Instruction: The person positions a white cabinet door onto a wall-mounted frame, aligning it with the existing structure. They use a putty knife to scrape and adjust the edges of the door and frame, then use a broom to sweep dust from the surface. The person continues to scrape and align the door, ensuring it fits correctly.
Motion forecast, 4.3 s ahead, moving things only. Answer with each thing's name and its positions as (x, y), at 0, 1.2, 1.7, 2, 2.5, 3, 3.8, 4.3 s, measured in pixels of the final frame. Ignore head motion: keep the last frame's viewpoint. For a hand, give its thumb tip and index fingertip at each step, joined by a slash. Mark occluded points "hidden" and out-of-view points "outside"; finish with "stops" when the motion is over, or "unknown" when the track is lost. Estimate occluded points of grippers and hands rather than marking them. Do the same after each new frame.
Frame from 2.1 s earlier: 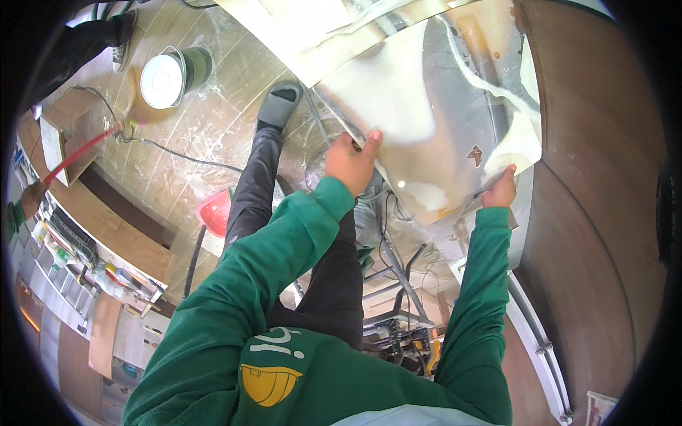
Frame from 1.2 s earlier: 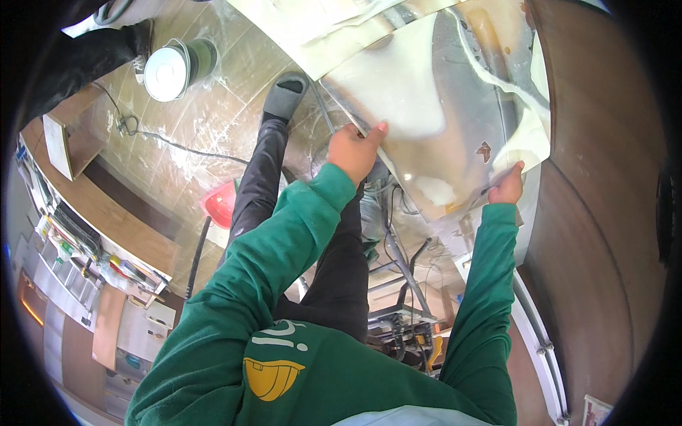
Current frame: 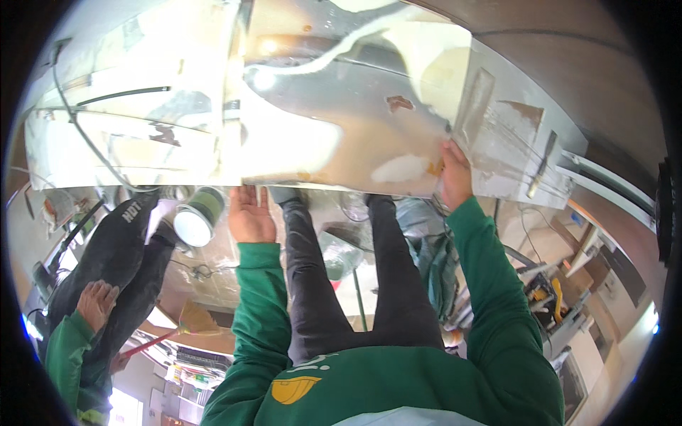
glossy marble-patterned panel: (346, 96) (348, 92) (343, 88) (340, 84) (342, 83) (338, 99) (379, 97) (400, 112)
left hand: (230, 190)/(239, 176) (235, 173)/(248, 165) (253, 169)/(280, 168) (254, 168)/(278, 167) (258, 168)/(281, 166) (234, 164)/(248, 161) (431, 170)/(443, 162) (425, 143)/(432, 136)
right hand: (443, 144)/(439, 137) (440, 147)/(438, 138) (427, 187)/(412, 185) (415, 185)/(402, 185) (416, 184)/(403, 185) (436, 153)/(424, 162) (404, 200)/(407, 190) (406, 189)/(401, 182)

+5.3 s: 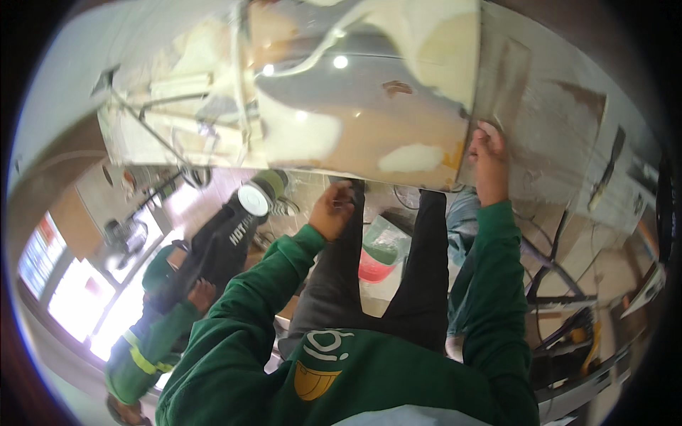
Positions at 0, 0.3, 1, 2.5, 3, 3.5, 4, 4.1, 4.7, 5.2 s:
glossy marble-patterned panel: (360, 85) (366, 92) (369, 93) (372, 96) (370, 85) (384, 103) (401, 142) (390, 141) (362, 121) (360, 115)
left hand: (350, 200)/(346, 184) (279, 169)/(277, 165) (289, 167)/(289, 160) (299, 167)/(304, 166) (298, 155)/(303, 153) (322, 186)/(324, 187) (391, 236)/(399, 231) (395, 234)/(406, 232) (413, 219)/(426, 222) (418, 214)/(428, 213)
right hand: (480, 133)/(472, 131) (480, 113)/(474, 109) (485, 100)/(479, 102) (495, 79)/(486, 84) (495, 81)/(488, 89) (513, 89)/(504, 92) (492, 55)/(492, 65) (463, 43)/(471, 57) (359, 18)/(395, 12) (353, 13)/(382, 17)

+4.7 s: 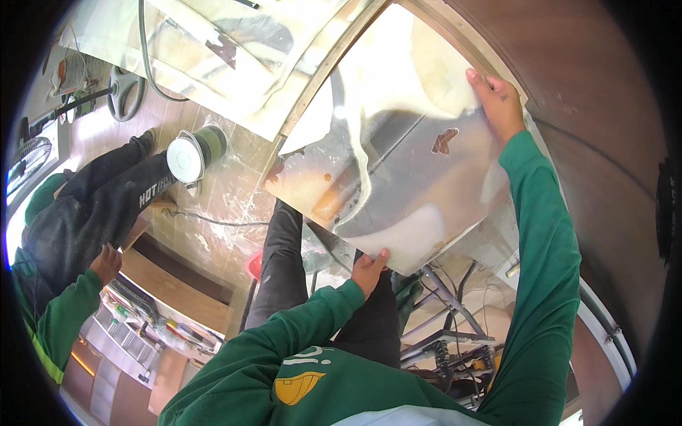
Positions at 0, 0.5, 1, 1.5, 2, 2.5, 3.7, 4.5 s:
glossy marble-patterned panel: (389, 144) (391, 138) (391, 135) (391, 134) (390, 140) (391, 130) (383, 125) (396, 117)
left hand: (385, 249)/(389, 253) (391, 246)/(393, 246) (391, 239)/(393, 244) (392, 238)/(393, 237) (370, 221)/(375, 218) (317, 177)/(330, 171) (299, 171)/(312, 164) (312, 161)/(326, 153)
right hand: (468, 74)/(478, 84) (465, 65)/(469, 79) (465, 61)/(470, 73) (463, 60)/(474, 67) (463, 57)/(467, 65) (509, 159)/(505, 154) (405, 245)/(401, 239) (416, 239)/(410, 236)

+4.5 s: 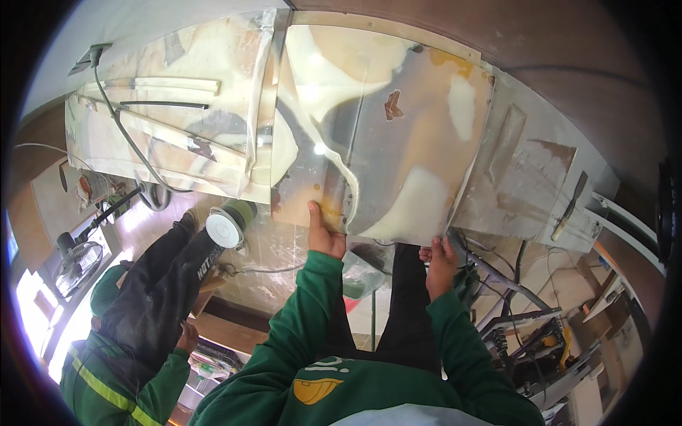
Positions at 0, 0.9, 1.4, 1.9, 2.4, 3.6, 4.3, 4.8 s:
glossy marble-patterned panel: (371, 133) (373, 125) (376, 120) stops
left hand: (309, 204)/(322, 191) (312, 193)/(324, 181) (312, 188)/(325, 177) (314, 191)/(327, 179) (277, 204)/(292, 189) (276, 200)/(285, 198) (279, 198)/(287, 195) (278, 197)/(290, 194)
right hand: (436, 238)/(432, 236) (444, 228)/(438, 228) (446, 225)/(440, 226) (450, 222)/(444, 222) (483, 162)/(475, 160) (442, 233)/(416, 239) (415, 217)/(401, 212) (416, 218)/(402, 212)

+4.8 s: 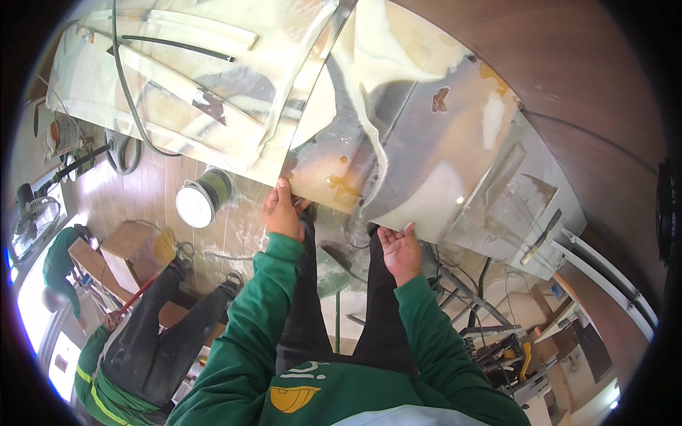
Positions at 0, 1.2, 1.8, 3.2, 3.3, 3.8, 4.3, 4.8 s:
glossy marble-patterned panel: (399, 122) (400, 124) (397, 125) (402, 135) (402, 134) (409, 130) (399, 127) (406, 140)
left hand: (281, 179)/(292, 178) (279, 182)/(290, 184) (276, 184)/(283, 182) (279, 189)/(285, 184) (279, 189)/(285, 184) (291, 183)/(295, 179) (270, 196)/(285, 211) (409, 267)/(418, 264)
right hand: (413, 225)/(398, 217) (414, 223)/(399, 218) (483, 206)/(475, 213) (499, 153)/(494, 154) (499, 153)/(494, 153) (499, 151)/(495, 153) (494, 162)/(496, 160) (391, 283)/(395, 271)

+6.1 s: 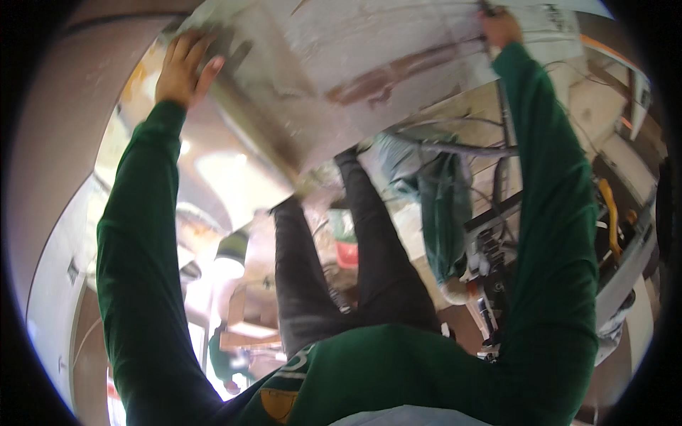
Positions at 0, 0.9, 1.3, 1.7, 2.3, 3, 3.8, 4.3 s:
putty knife with wooden handle: (489, 18) (339, 187) (333, 208) (347, 208) (343, 208) (357, 194) (358, 174) (325, 202)
left hand: (218, 58)/(212, 34) (233, 46)/(224, 22) (226, 40)/(217, 18) (221, 35)/(215, 15) (219, 36)/(215, 19) (221, 38)/(213, 17) (224, 40)/(220, 19) (227, 41)/(212, 32)
right hand: (480, 8)/(490, 13) (345, 183)/(347, 185) (329, 210)/(331, 203) (333, 210)/(335, 199) (328, 201)/(327, 193) (349, 195)/(357, 178) (349, 174)/(356, 160) (326, 212)/(331, 194)

